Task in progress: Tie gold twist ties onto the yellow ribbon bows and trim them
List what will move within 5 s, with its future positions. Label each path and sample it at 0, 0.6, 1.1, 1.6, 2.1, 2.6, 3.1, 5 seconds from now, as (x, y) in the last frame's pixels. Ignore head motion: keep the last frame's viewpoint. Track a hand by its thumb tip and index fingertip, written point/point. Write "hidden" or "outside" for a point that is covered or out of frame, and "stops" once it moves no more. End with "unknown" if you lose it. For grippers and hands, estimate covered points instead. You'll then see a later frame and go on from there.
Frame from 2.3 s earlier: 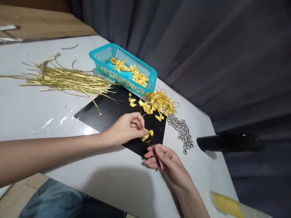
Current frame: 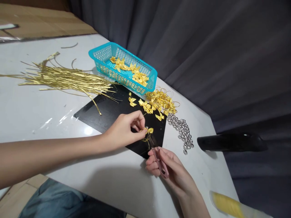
pink thread snips: (158, 157) (156, 155) (155, 155) (156, 155) (165, 137) (160, 137) stops
yellow ribbon bow: (148, 131) (149, 132) (149, 132) (149, 132) (148, 126) (151, 123) hidden (133, 115)
left hand: (146, 131)/(143, 129) (147, 132)/(143, 128) (148, 133)/(143, 129) (147, 133)/(142, 129) (146, 126)/(143, 124) (145, 125)/(145, 128) (167, 115)/(169, 117) unknown
right hand: (157, 148)/(149, 154) (156, 148)/(148, 152) (154, 147)/(147, 151) (155, 148)/(149, 150) (163, 139)/(163, 138) (159, 139)/(158, 133) (159, 145)/(153, 146) (173, 141)/(163, 139)

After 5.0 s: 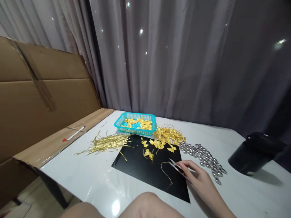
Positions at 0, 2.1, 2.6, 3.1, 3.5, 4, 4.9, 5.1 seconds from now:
thin gold tie string: (165, 173) (165, 173) (165, 173) (165, 173) (165, 173) (165, 173) (174, 152) (176, 149)

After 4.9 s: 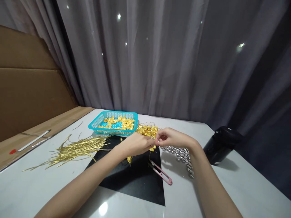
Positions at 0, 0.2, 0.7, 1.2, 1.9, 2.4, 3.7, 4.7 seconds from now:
thin gold tie string: (151, 153) (153, 150) (152, 140) (151, 129) (154, 129) (153, 131) (146, 123) (150, 121)
left hand: (150, 145)/(151, 147) (152, 148)/(152, 149) (154, 141)/(154, 138) (152, 127)/(149, 124) (152, 128)/(151, 125) (154, 134)/(153, 128) (146, 120)/(141, 116) (149, 121)/(149, 121)
right hand: (159, 145)/(157, 146) (158, 145)/(157, 147) (156, 145)/(154, 147) (152, 137)/(153, 140) (156, 133)/(156, 135) (153, 133)/(156, 138) (143, 126)/(145, 123) (149, 121)/(149, 124)

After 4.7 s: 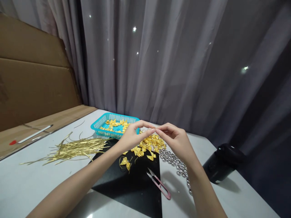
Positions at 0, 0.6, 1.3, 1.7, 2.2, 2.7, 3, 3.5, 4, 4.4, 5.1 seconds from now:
thin gold tie string: (156, 129) (153, 129) (155, 130) (153, 132) (154, 131) (154, 131) (155, 131) (152, 135) (152, 129) stops
right hand: (156, 129)/(154, 132) (155, 131)/(154, 132) (156, 131)/(155, 134) (156, 133)/(154, 132) (156, 133)/(155, 133) (156, 133)/(156, 134) (158, 133)/(157, 134) (151, 139)/(152, 141) (152, 130)/(153, 130) stops

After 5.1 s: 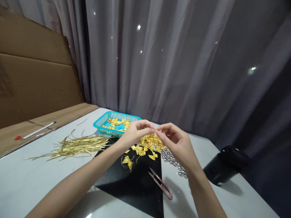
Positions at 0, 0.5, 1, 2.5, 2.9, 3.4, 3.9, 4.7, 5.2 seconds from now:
thin gold tie string: (156, 130) (155, 129) (156, 132) (157, 131) (162, 133) (163, 135) (164, 136) (158, 132) (159, 130)
left hand: (157, 130)/(154, 131) (152, 127)/(152, 129) (156, 130)/(154, 135) (152, 128)/(153, 132) (162, 135)/(161, 139) (166, 140)/(163, 144) (165, 142)/(165, 145) (160, 127)/(160, 130) (161, 128)/(161, 130)
right hand: (156, 131)/(156, 132) (159, 131)/(159, 133) (158, 131)/(158, 133) (160, 131)/(158, 131) (165, 129)/(161, 128) (163, 129)/(160, 127) (165, 128)/(161, 127) (158, 135)/(154, 136) (157, 132)/(152, 134)

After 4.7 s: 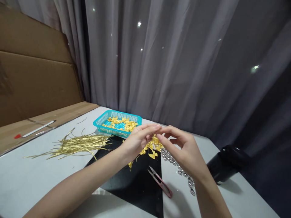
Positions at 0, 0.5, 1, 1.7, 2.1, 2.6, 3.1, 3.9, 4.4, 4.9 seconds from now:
thin gold tie string: (159, 131) (160, 129) (160, 130) (161, 128) (160, 129) (158, 131) (160, 129) (160, 128) (154, 128) (154, 127)
left hand: (161, 127)/(160, 130) (162, 127)/(162, 129) (161, 126)/(161, 128) (160, 125)/(160, 127) (161, 125)/(161, 128) (161, 126)/(160, 127) (161, 127)/(160, 129) (158, 125)/(158, 127) (156, 121)/(156, 123) (157, 122)/(157, 127)
right hand: (158, 135)/(154, 136) (157, 131)/(153, 134) (159, 133)/(155, 138) (163, 129)/(157, 132) (161, 129)/(156, 133) (160, 132)/(156, 136) (162, 129)/(157, 134) (162, 128)/(157, 133) (158, 131)/(156, 135) (156, 129)/(154, 132)

